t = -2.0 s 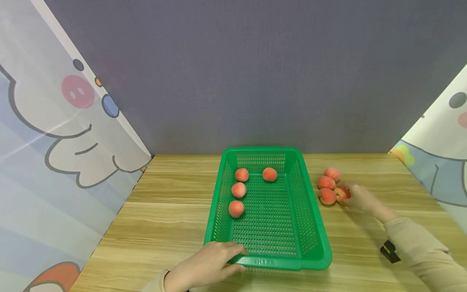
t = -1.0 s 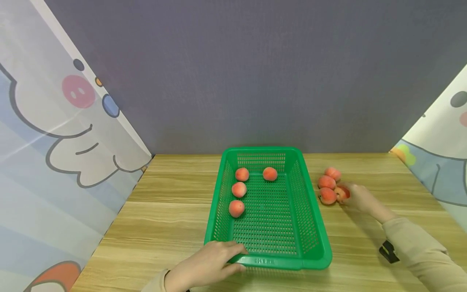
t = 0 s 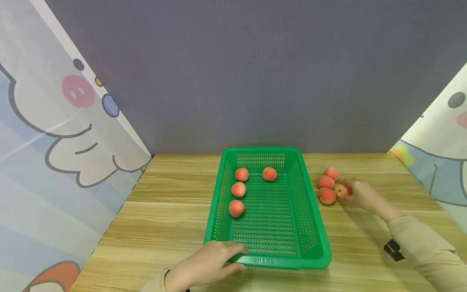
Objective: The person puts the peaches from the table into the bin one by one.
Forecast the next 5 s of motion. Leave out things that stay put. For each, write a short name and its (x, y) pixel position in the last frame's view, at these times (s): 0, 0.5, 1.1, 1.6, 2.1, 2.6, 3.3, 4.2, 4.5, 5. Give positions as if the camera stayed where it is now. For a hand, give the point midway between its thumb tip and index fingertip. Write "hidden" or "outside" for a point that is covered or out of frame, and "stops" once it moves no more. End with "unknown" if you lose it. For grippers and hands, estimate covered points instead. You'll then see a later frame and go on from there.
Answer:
red-yellow peach: (344, 190) (345, 184) (341, 174) (333, 168) (321, 167) (302, 166) (278, 171) (250, 185) (241, 190) (236, 203)
right hand: (343, 194) (346, 187) (344, 176) (334, 170) (321, 168) (302, 168) (276, 175) (248, 191) (239, 197) (234, 210)

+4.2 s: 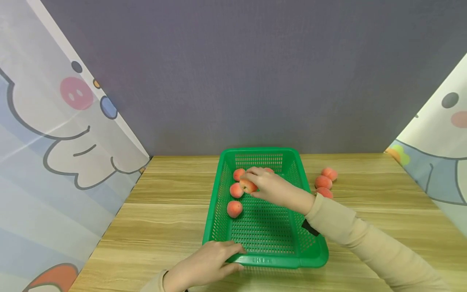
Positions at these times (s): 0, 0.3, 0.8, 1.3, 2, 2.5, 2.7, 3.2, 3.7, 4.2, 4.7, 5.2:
red-yellow peach: (248, 185) (239, 191) (234, 204) (234, 214) (233, 223) (234, 227) (234, 228) stops
right hand: (246, 191) (238, 197) (233, 210) (231, 222) (232, 236) (233, 240) (233, 241) (233, 242) (233, 243) (233, 243) (231, 242) (229, 239)

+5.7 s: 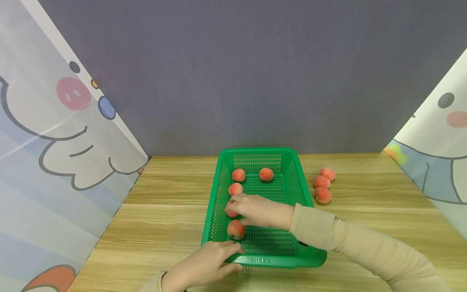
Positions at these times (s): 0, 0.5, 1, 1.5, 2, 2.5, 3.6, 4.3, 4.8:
right hand: (234, 224) (245, 200) (267, 184) (287, 171) (305, 165) (314, 172) (321, 192) (322, 198) (324, 201)

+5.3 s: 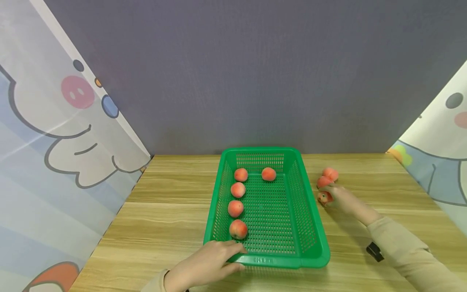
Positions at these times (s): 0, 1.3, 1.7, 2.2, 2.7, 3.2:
pink-red peach: (325, 196) (326, 179) (322, 170) (311, 163) (295, 160) (281, 163)
right hand: (327, 201) (328, 184) (324, 173) (312, 165) (295, 163) (281, 168)

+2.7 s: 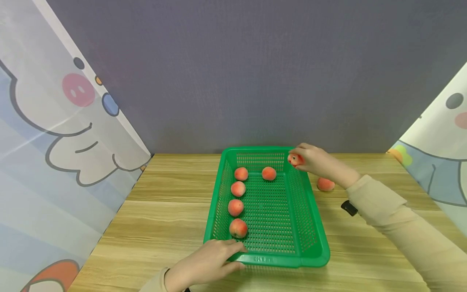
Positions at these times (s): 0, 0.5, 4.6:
pink-red peach: (296, 159) (282, 163) hidden
right hand: (296, 163) (281, 167) unknown

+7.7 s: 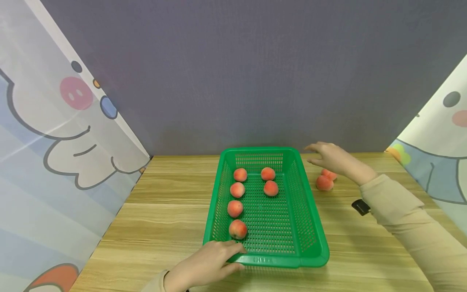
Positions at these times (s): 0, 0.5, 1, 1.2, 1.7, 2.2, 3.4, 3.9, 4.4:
right hand: (310, 156) (315, 162) (320, 171) (321, 173) (323, 179) (324, 184) (325, 189) (326, 188) (328, 183)

